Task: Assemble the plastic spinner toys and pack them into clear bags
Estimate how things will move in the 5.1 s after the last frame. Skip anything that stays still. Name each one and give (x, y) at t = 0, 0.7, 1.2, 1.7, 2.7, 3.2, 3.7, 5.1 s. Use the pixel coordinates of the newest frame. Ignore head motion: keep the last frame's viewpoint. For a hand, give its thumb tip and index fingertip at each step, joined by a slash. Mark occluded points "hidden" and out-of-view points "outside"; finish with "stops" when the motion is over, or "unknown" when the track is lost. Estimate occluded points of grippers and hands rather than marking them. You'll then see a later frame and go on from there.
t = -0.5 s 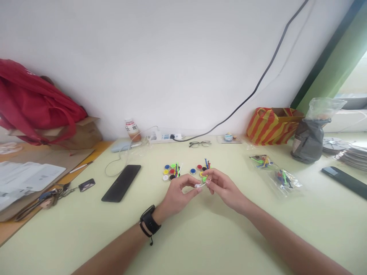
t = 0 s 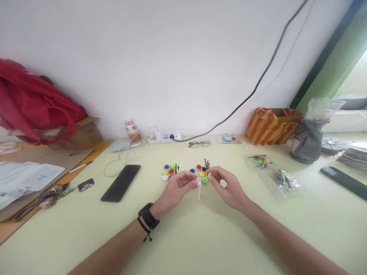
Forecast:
white plastic spinner toy: (200, 184) (200, 184) (200, 183) (199, 182) (203, 187) (234, 157) (225, 170) hidden
green plastic spinner disc: (205, 180) (205, 180) (205, 180) (205, 180) (205, 180) (205, 180) (205, 180) (202, 192)
green plastic spinner stick: hidden hidden hidden (208, 176) (208, 176) (208, 176) (208, 176) (211, 185)
left hand: (200, 184)/(199, 180) (199, 183)/(198, 180) (200, 185)/(199, 179) (199, 183)/(197, 178) (201, 189)/(200, 183) (205, 200)/(211, 185) (204, 201)/(211, 186) (204, 196)/(205, 193)
right hand: (210, 178)/(205, 172) (203, 185)/(206, 182) (206, 183)/(203, 173) (209, 178)/(211, 195) (203, 185)/(207, 192) (232, 160)/(237, 169) (227, 170)/(231, 176) (216, 180)/(214, 184)

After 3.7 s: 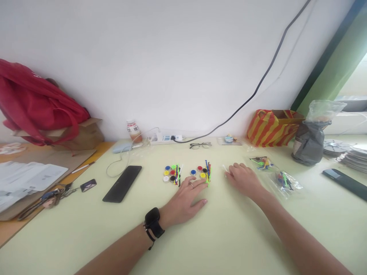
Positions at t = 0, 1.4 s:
green plastic spinner disc: (207, 181) (203, 193)
green plastic spinner stick: (209, 177) (212, 186)
left hand: (204, 202)/(211, 188) (204, 198)/(205, 194)
right hand: (227, 172)/(231, 177) (217, 181)/(214, 186)

